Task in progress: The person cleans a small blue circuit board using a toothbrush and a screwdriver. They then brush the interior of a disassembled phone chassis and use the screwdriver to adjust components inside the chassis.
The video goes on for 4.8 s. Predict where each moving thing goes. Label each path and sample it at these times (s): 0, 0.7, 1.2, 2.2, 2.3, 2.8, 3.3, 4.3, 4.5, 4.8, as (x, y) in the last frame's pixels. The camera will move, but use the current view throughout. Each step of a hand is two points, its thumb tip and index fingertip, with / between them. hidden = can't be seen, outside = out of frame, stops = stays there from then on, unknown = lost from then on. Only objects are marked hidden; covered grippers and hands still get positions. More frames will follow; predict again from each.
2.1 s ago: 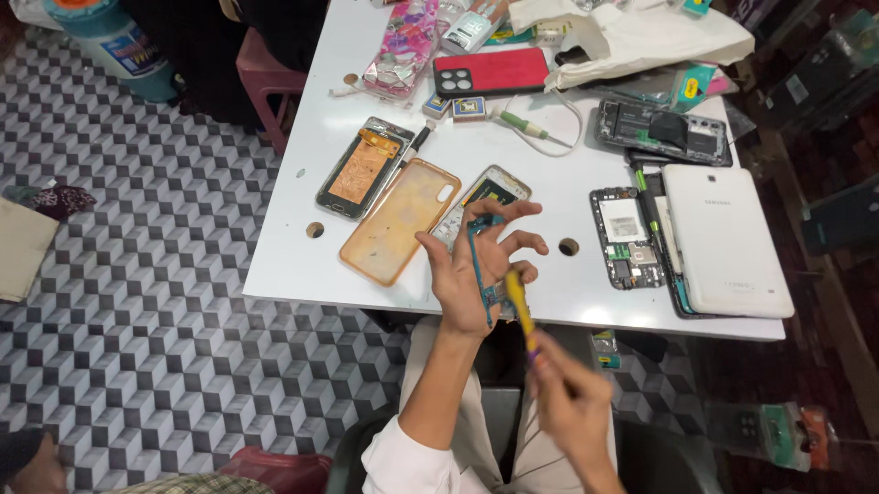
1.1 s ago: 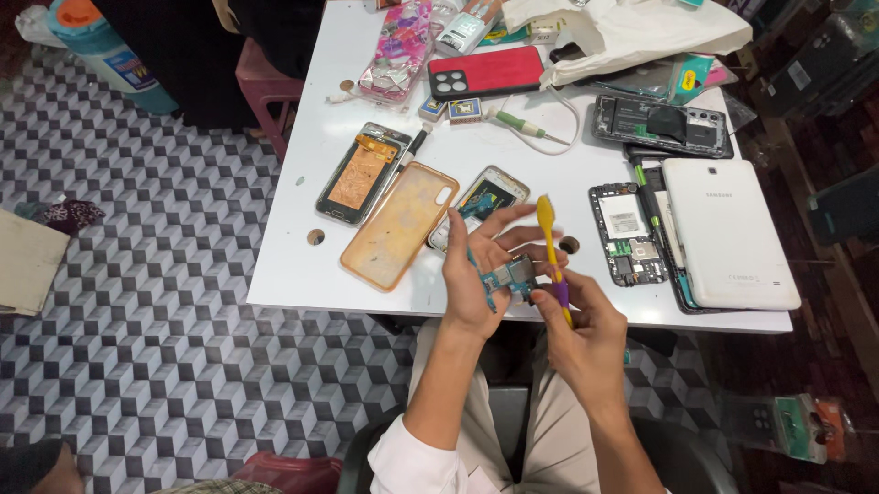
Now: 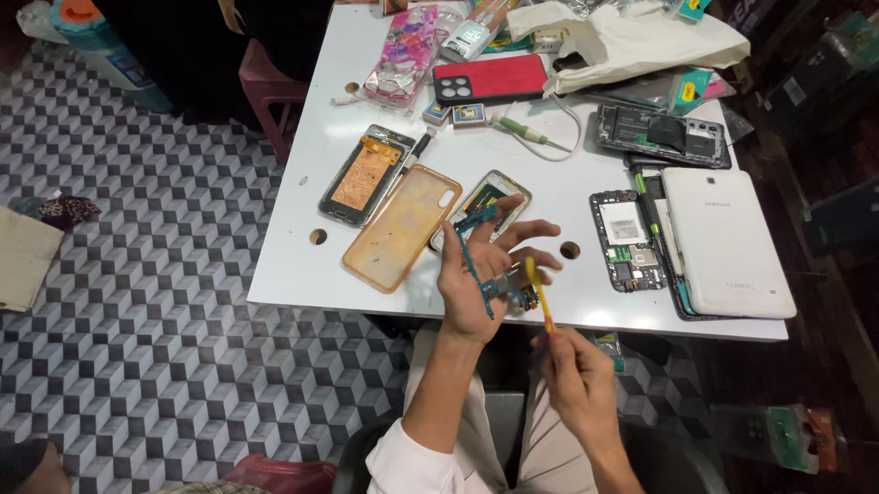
yellow and purple toothbrush: (547, 318) (555, 318) (558, 315) (535, 335) (533, 331) (527, 325) (518, 329) (569, 214) stops
left hand: (436, 225)/(520, 201) (446, 258)/(531, 206) (450, 227)/(531, 208) (429, 219)/(502, 215) (432, 219)/(506, 217) (438, 223)/(517, 221) (436, 222)/(515, 224) (462, 211)/(518, 222) (471, 214)/(523, 224) (465, 211)/(513, 222)
right hand: (551, 345)/(530, 357) (568, 336)/(542, 350) (563, 340)/(539, 353) (546, 352)/(529, 358) (544, 346)/(527, 352) (538, 343)/(522, 358) (529, 349)/(514, 363) (517, 290)/(517, 264) (514, 285)/(516, 264) (519, 280)/(516, 258)

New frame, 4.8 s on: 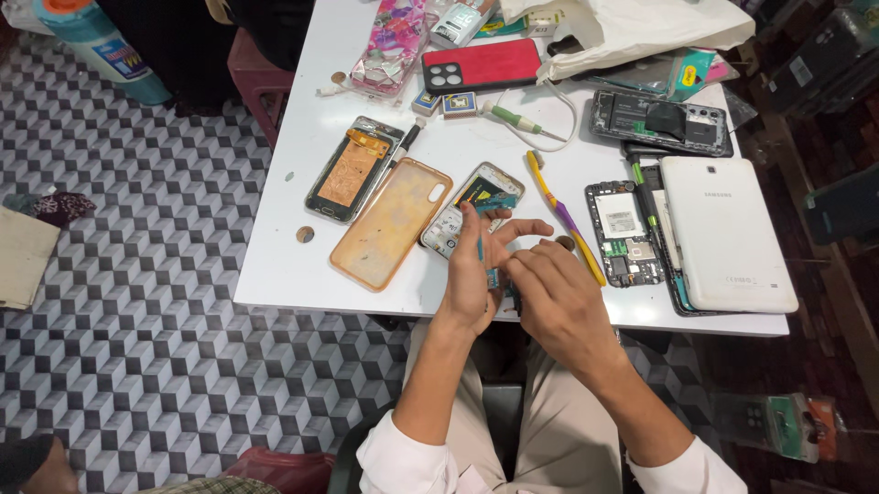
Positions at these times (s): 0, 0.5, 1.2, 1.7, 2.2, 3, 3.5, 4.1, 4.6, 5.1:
small blue circuit board: (493, 272) (495, 268) (493, 262) (473, 254) (484, 261) (488, 257) (489, 257) (486, 261) stops
light green screwdriver: (522, 122) (522, 122) (519, 118) (620, 229) (560, 314) (522, 298) (514, 295) (552, 315) (561, 287) (552, 348)
left hand: (456, 209)/(506, 219) (442, 200)/(485, 241) (453, 201)/(480, 242) (417, 200)/(450, 239) (430, 202)/(463, 250) (432, 206)/(460, 252) (435, 202)/(463, 251) (438, 203)/(461, 255) (449, 201)/(460, 255) (452, 218)/(460, 245)
right hand: (512, 280)/(507, 258) (633, 234)/(638, 216) (542, 121)/(532, 98) (573, 204)/(588, 205) (532, 305)/(535, 289) (512, 307)/(521, 294) (511, 308)/(517, 288) (524, 299)/(520, 274) (528, 284)/(519, 262) (526, 325)/(529, 306)

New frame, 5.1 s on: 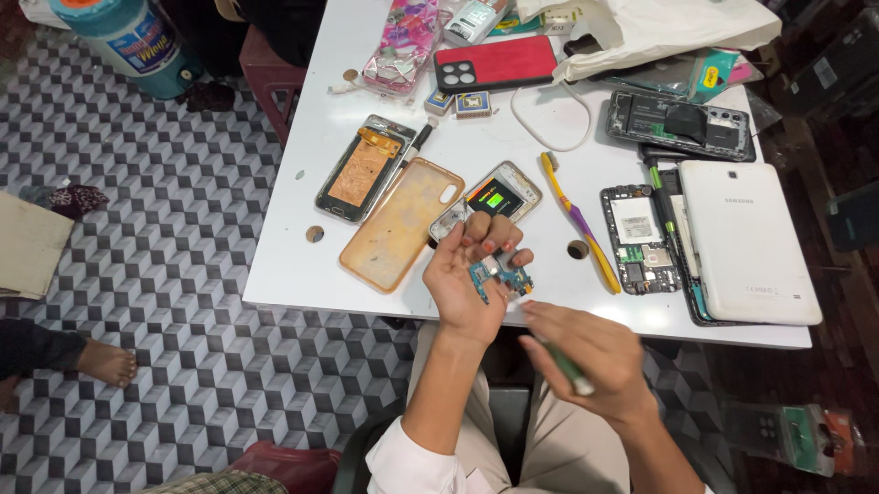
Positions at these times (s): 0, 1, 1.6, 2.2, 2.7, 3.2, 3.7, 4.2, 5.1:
small blue circuit board: (494, 272) (498, 300) (458, 289) (491, 259) (501, 271) (515, 281) (500, 282) (496, 268) (528, 259)
yellow and purple toothbrush: (578, 220) (578, 220) (578, 220) (554, 238) (587, 276) (523, 337) (516, 334) (542, 346) (743, 311)
light green screwdriver: (560, 360) (555, 208) stops
left hand: (459, 223)/(467, 250) (484, 222)/(506, 279) (406, 236)/(457, 246) (427, 210)/(470, 224) (435, 217)/(487, 220) (435, 220)/(516, 223) (411, 226)/(508, 218) (448, 221)/(477, 232) (522, 243)/(538, 240)
right hand: (533, 333)/(536, 314) (528, 223)/(516, 203) (535, 246)/(538, 223) (560, 259)/(578, 241) (594, 311)/(592, 279) (548, 363)/(552, 344) (548, 359)/(552, 342) (564, 378)/(571, 359) (698, 344)/(715, 322)

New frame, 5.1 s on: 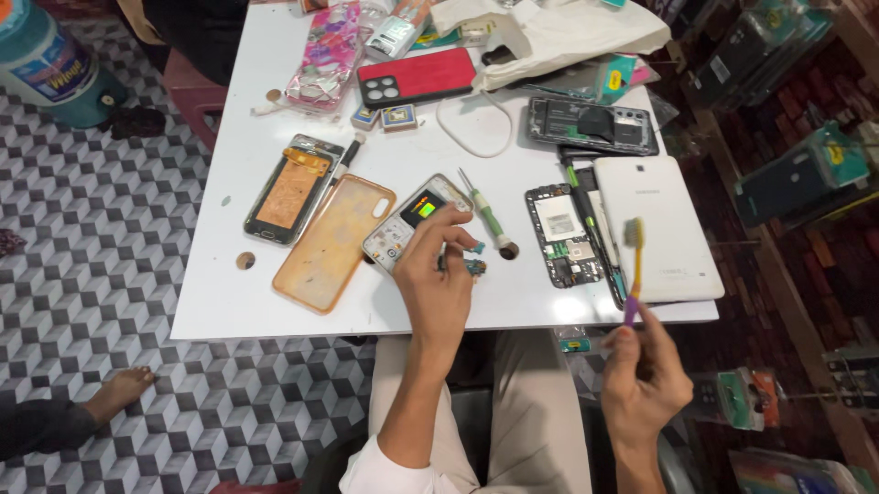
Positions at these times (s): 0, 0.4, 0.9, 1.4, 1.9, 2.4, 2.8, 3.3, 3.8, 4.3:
yellow and purple toothbrush: (635, 292) (691, 300) (644, 260) (554, 226) (554, 213) (509, 306) (505, 306) (508, 297) (490, 237) (500, 232)
black phone chassis with exposed components: (563, 235) (563, 235) (549, 275) (487, 257) (427, 245) (412, 279) (441, 285) (446, 289) (448, 304) (458, 306)
black and green screwdriver: (584, 207) (584, 207) (572, 205) (502, 215) stops
left hand: (453, 248)/(466, 243) (597, 340)/(581, 277) (533, 331)/(546, 313) (445, 303)/(436, 290) (364, 262)/(360, 245) (355, 227)/(422, 196) (369, 225)/(447, 204) (387, 233)/(457, 220) (409, 242)/(476, 243) (432, 231)/(495, 250)
right hand: (623, 326)/(637, 304) (664, 324)/(683, 313) (626, 281)/(639, 267) (553, 248)/(571, 229) (545, 232)/(570, 210) (519, 325)/(520, 305) (515, 337)/(519, 312) (517, 336)/(523, 303) (474, 265)/(484, 230) (506, 248)/(495, 234)

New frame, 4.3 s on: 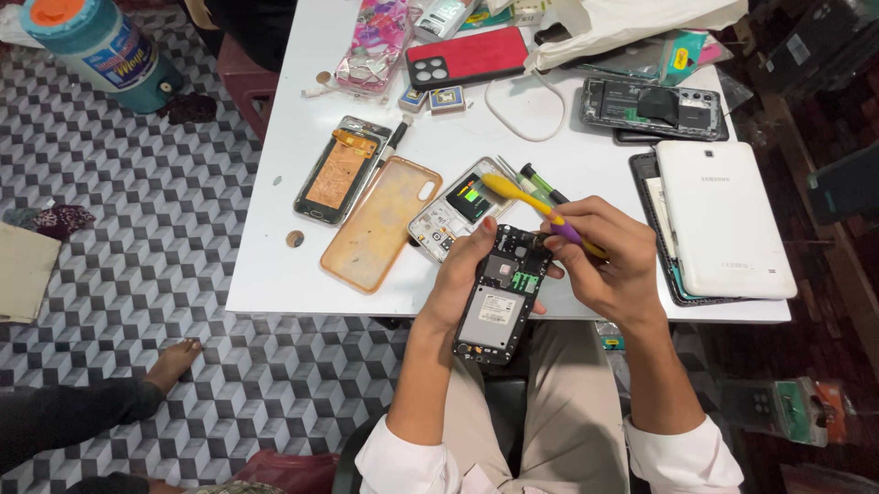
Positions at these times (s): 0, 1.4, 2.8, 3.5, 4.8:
yellow and purple toothbrush: (555, 220) (566, 222) (600, 210) (514, 271) (586, 226)
black phone chassis with exposed components: (503, 295) (513, 290) (497, 271) (489, 278) (487, 292)
left hand: (484, 216)/(547, 239) (496, 238)/(537, 263) (457, 206)/(520, 199) (415, 225)/(507, 193) (388, 250)/(506, 221)
right hand: (560, 237)/(550, 222) (558, 258)/(555, 235) (607, 243)/(601, 219) (531, 318)/(524, 283) (556, 265)/(587, 231)

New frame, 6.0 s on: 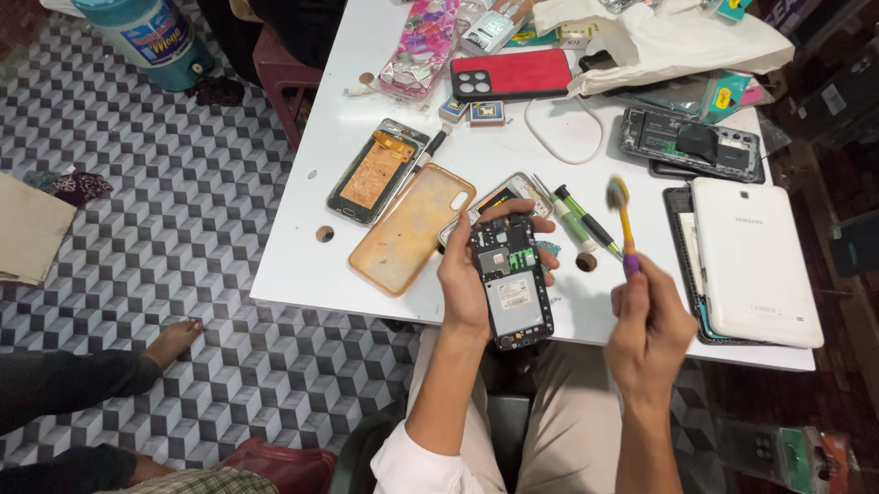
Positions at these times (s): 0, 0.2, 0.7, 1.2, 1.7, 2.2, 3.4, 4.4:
yellow and purple toothbrush: (629, 250) (572, 327) (560, 362) (569, 380) (480, 452) hidden (547, 246) (534, 261)
black phone chassis with exposed components: (511, 280) (509, 279) (501, 275) (495, 275) (480, 251) (505, 221) (516, 243) (506, 263)
left hand: (460, 212)/(528, 203) (459, 211)/(524, 202) (435, 220)/(502, 198) (431, 221)/(487, 200) (414, 210)/(465, 182) (435, 161)/(500, 135) (456, 202)/(518, 169) (432, 225)/(476, 207)
right hand: (634, 276)/(633, 254) (583, 363)/(586, 330) (548, 404)/(555, 372) (580, 400)/(558, 393) (455, 436)/(448, 451) (454, 356)/(439, 347) (559, 282)/(552, 257) (556, 302)/(546, 285)

